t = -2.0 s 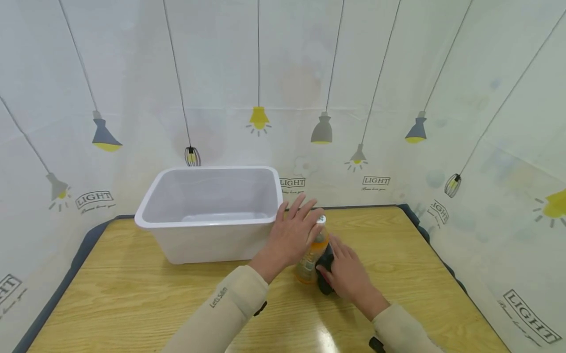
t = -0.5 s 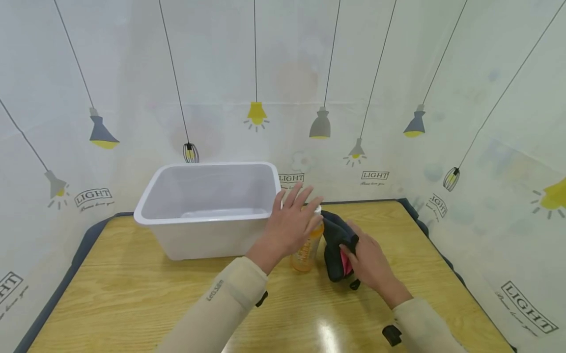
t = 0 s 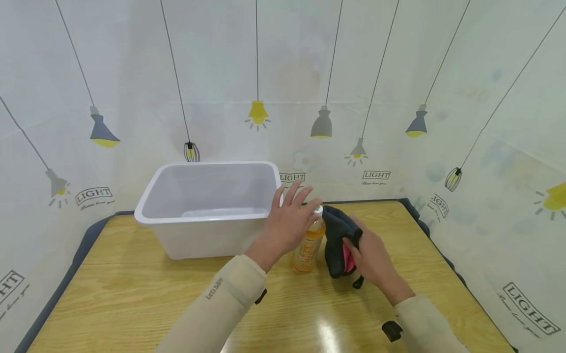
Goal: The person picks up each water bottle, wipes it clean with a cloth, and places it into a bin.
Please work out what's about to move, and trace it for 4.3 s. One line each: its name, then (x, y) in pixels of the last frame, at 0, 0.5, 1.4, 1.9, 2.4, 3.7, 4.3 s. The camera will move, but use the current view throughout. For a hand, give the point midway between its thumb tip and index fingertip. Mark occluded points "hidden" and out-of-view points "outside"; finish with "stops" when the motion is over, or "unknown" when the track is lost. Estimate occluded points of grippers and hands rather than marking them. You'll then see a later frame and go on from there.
dark cloth with pink lining: (340, 241) (339, 226) (328, 245) (323, 259) (326, 257) (327, 247) (323, 261)
right hand: (344, 223) (343, 209) (326, 227) (325, 259) (324, 267) (325, 231) (323, 264)

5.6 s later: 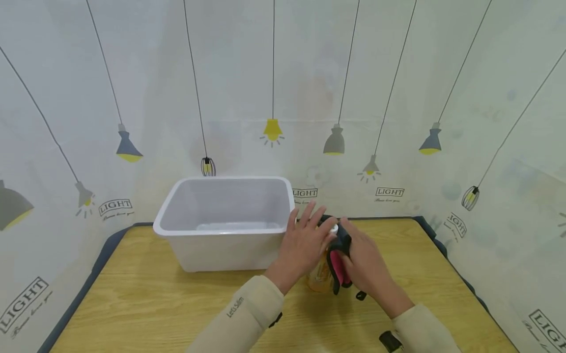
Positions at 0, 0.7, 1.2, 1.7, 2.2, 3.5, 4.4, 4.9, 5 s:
orange drink bottle with white cap: (321, 268) (321, 267) (323, 262) (323, 262) (323, 262) (322, 261) (324, 261) (326, 256) (328, 249)
dark cloth with pink lining: (340, 255) (340, 257) (335, 274) (340, 271) (343, 266) (377, 255) (370, 264) (369, 267) (368, 270)
right hand: (338, 231) (337, 239) (336, 273) (333, 282) (328, 280) (379, 259) (347, 276) (353, 267) (360, 260)

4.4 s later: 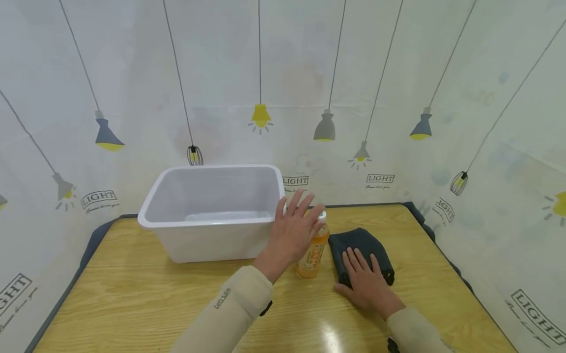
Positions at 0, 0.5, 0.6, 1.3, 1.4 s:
orange drink bottle with white cap: (313, 250) (316, 246) (317, 238) (311, 177) (299, 167)
left hand: (322, 212) (323, 210) (324, 204) (306, 136) (293, 126)
right hand: (337, 264) (343, 255) (349, 248) (349, 217) (341, 214)

